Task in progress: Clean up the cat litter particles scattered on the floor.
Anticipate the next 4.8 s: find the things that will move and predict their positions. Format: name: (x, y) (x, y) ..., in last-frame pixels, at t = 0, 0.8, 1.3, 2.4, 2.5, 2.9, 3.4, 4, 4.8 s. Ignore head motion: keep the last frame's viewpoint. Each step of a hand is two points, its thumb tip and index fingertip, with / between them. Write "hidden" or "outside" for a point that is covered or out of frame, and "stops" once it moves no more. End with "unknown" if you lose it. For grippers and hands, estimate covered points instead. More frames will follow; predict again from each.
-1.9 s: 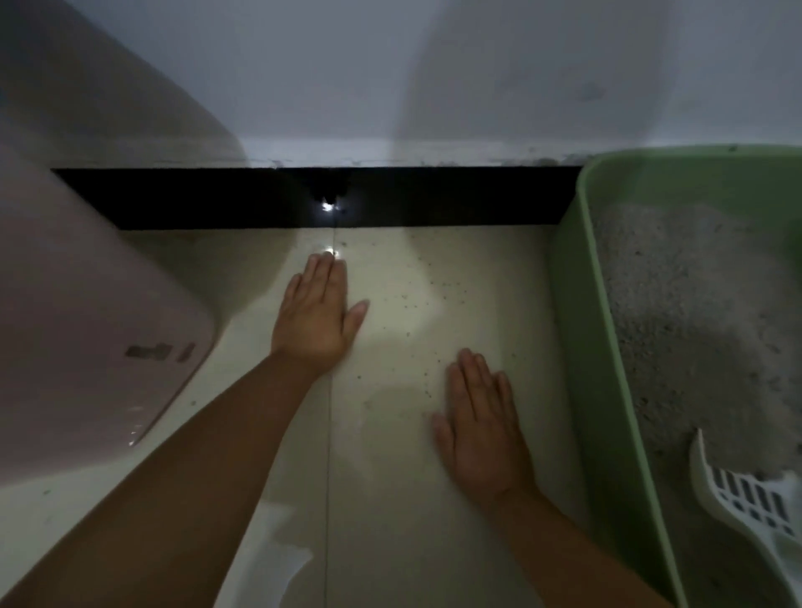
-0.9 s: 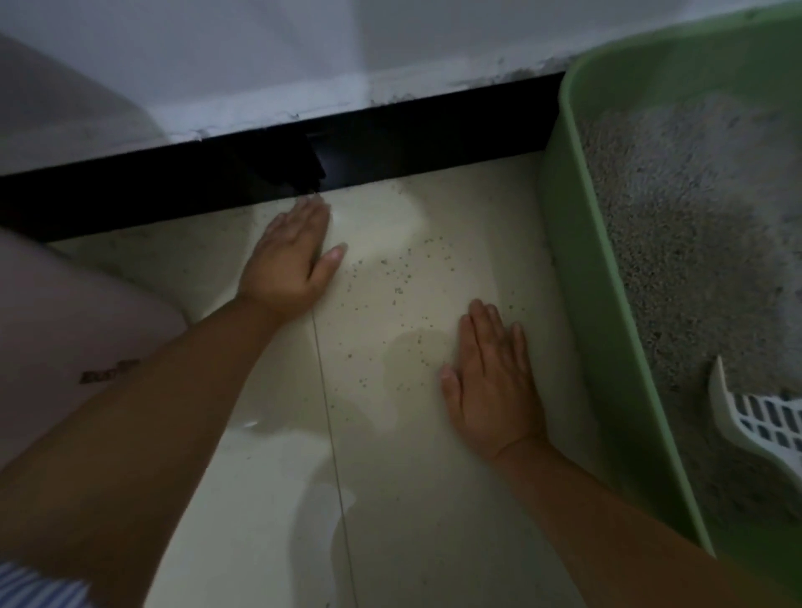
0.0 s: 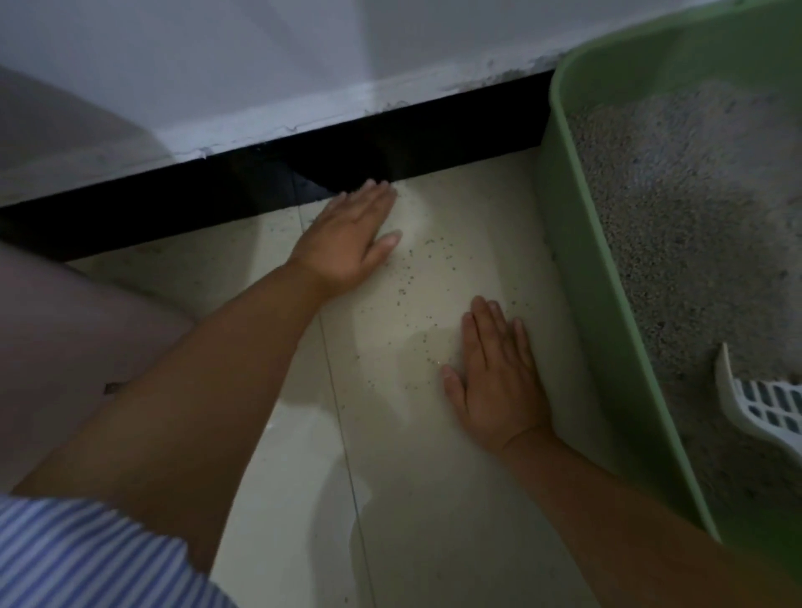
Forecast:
gray cat litter particles: (414, 273) (396, 305) (366, 316) (384, 350) (384, 350) (384, 350) (406, 358) (385, 365) (402, 363)
left hand: (400, 230)/(391, 180) (366, 326)/(340, 264) (362, 354)/(345, 316) (345, 247)/(324, 204) (354, 253)/(335, 207) (384, 241)/(368, 189) (388, 340)/(373, 320) (357, 372)/(324, 318) (351, 339)/(322, 289)
right hand: (448, 361)/(476, 325) (442, 299)/(456, 253) (398, 356)/(401, 323) (400, 292)/(403, 234) (400, 292)/(403, 234) (417, 274)/(429, 230) (409, 276)/(415, 244) (406, 365)/(396, 301) (457, 227)/(486, 189)

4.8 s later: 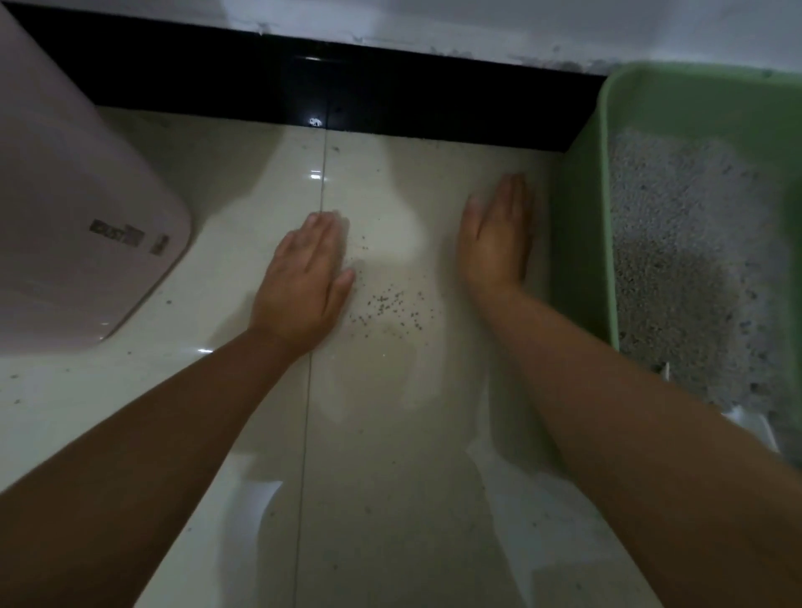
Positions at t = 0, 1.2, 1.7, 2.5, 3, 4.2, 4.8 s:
gray cat litter particles: (388, 307) (362, 298) (376, 314) (388, 350) (423, 399) hidden hidden
left hand: (351, 266)/(330, 216) (336, 269)/(319, 222) (365, 350)/(348, 325) (379, 297)/(382, 248) (410, 431)/(396, 387) (462, 473)/(450, 375) (519, 491)/(485, 421)
right hand: (476, 196)/(509, 172) (363, 275)/(358, 222) (375, 388)/(392, 366) (412, 353)/(414, 289) (441, 450)/(451, 398) (533, 591)/(533, 498) (676, 589)/(704, 535)

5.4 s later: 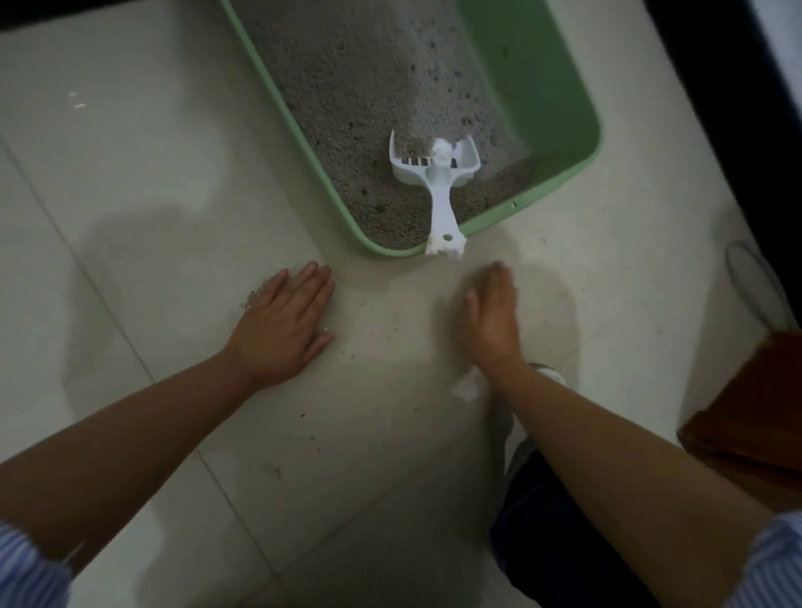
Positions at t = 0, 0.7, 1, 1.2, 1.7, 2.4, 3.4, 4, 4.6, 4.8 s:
gray cat litter particles: (294, 307) (280, 288) (280, 288) (280, 288) (280, 288) (275, 290) hidden (295, 290) (284, 302) (279, 313)
left hand: (338, 314)/(320, 273) (274, 301)/(235, 273) (252, 310)/(211, 283) (251, 320)/(215, 283) (236, 330)/(205, 296) (279, 332)/(240, 290) (283, 405)/(232, 363) (286, 296)/(241, 238) (189, 396)/(177, 375) (163, 360)/(188, 359)
right hand: (461, 284)/(488, 263) (353, 317)/(375, 274) (377, 300)/(412, 268) (295, 336)/(327, 284) (292, 287)/(323, 242) (308, 344)/(317, 298) (254, 305)/(271, 270) (327, 293)/(330, 283) (258, 325)/(269, 295) (257, 323)/(268, 314)

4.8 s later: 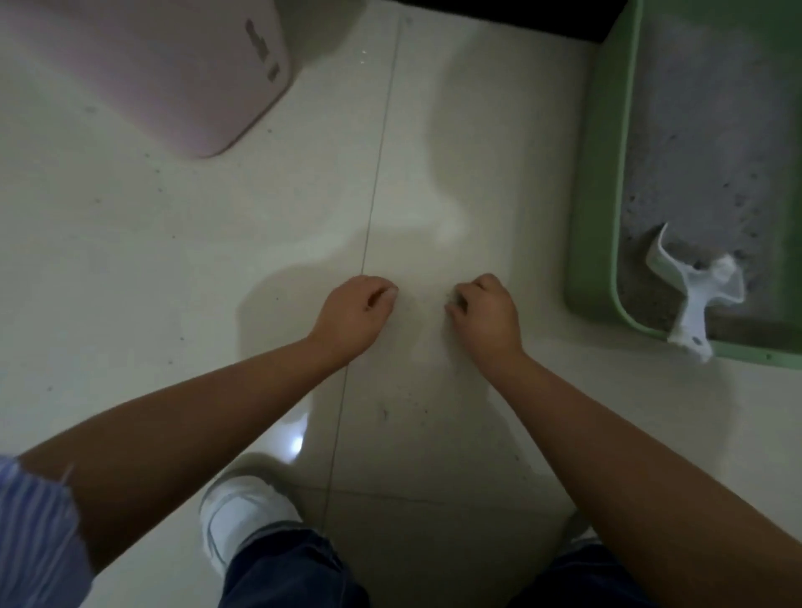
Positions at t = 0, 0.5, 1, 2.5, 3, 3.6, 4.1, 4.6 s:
gray cat litter particles: (460, 301) (454, 298) (412, 280) (471, 300) (387, 327) (292, 345) (353, 342) (405, 335)
left hand: (393, 278)/(394, 288) (337, 254)/(364, 271) (361, 276)/(397, 291) (357, 282)/(403, 323) (357, 292)/(406, 326) (302, 305)/(305, 343) (356, 304)/(379, 333) (413, 301)/(433, 331)
right hand: (453, 297)/(460, 296) (466, 290)/(465, 291) (399, 273)/(394, 278) (480, 294)/(478, 291) (387, 316)/(387, 308) (406, 333)/(402, 323) (472, 319)/(480, 326) (477, 318)/(488, 283)

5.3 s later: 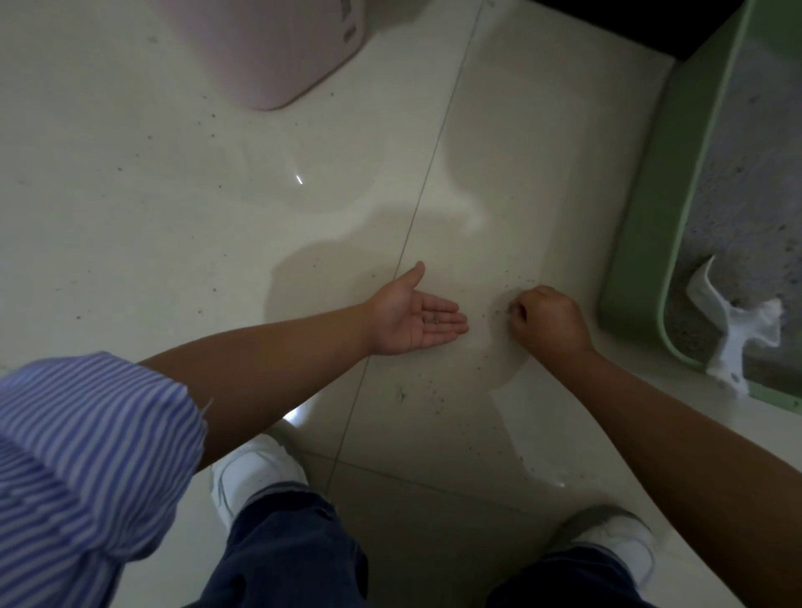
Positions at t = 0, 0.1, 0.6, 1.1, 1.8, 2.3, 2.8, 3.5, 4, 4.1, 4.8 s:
gray cat litter particles: (435, 318) (434, 319) (431, 318) (419, 316) (417, 324) (416, 323) (418, 323) (439, 314) (422, 319) (420, 317) (416, 312)
left hand: (425, 267)/(455, 317) (421, 265)/(454, 317) (434, 293)/(464, 324) (424, 285)/(451, 315) (417, 288)/(451, 325) (407, 278)/(444, 325) (413, 290)/(445, 322) (437, 293)/(467, 314) (424, 297)/(450, 317) (422, 295)/(450, 314) (414, 289)/(445, 308)
right hand: (519, 320)/(526, 329) (517, 298)/(522, 310) (495, 299)/(496, 307) (508, 340)/(513, 343) (519, 316)/(516, 322) (511, 311)/(515, 325) (504, 287)/(504, 285) (524, 316)/(544, 298) (527, 318)/(520, 314) (529, 321)/(520, 316) (459, 309)/(456, 304)

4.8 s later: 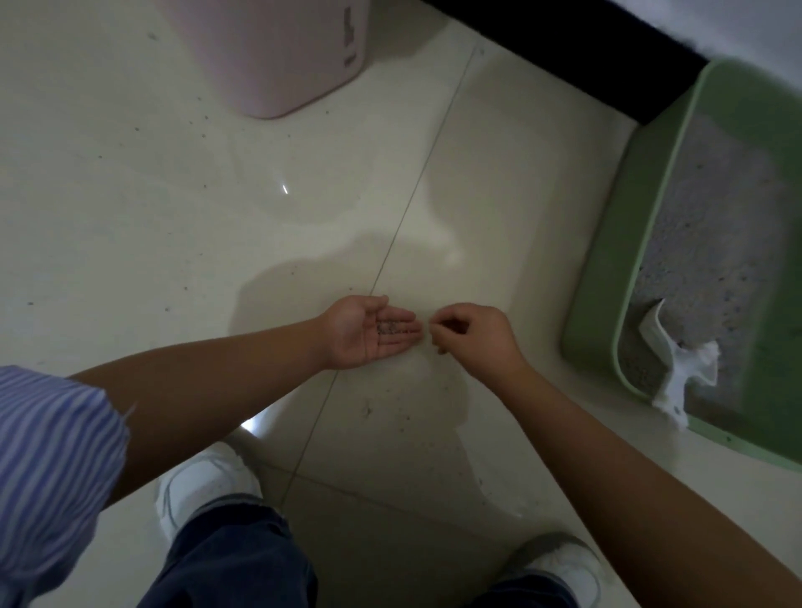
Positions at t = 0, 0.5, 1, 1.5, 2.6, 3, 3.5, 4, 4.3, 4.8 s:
left hand: (389, 305)/(417, 326) (388, 306)/(413, 325) (388, 307)/(417, 330) (390, 309)/(418, 331) (395, 308)/(419, 331) (396, 309)/(418, 332) (402, 316)/(424, 337) stops
right hand: (432, 328)/(429, 323) (456, 351)/(465, 366) (511, 336)/(512, 329) (500, 342)/(497, 342) (492, 314)/(488, 310) (483, 359)/(483, 365) (496, 362)/(496, 341) (514, 373)/(505, 375) (490, 365)/(490, 368) (498, 327)/(494, 324)

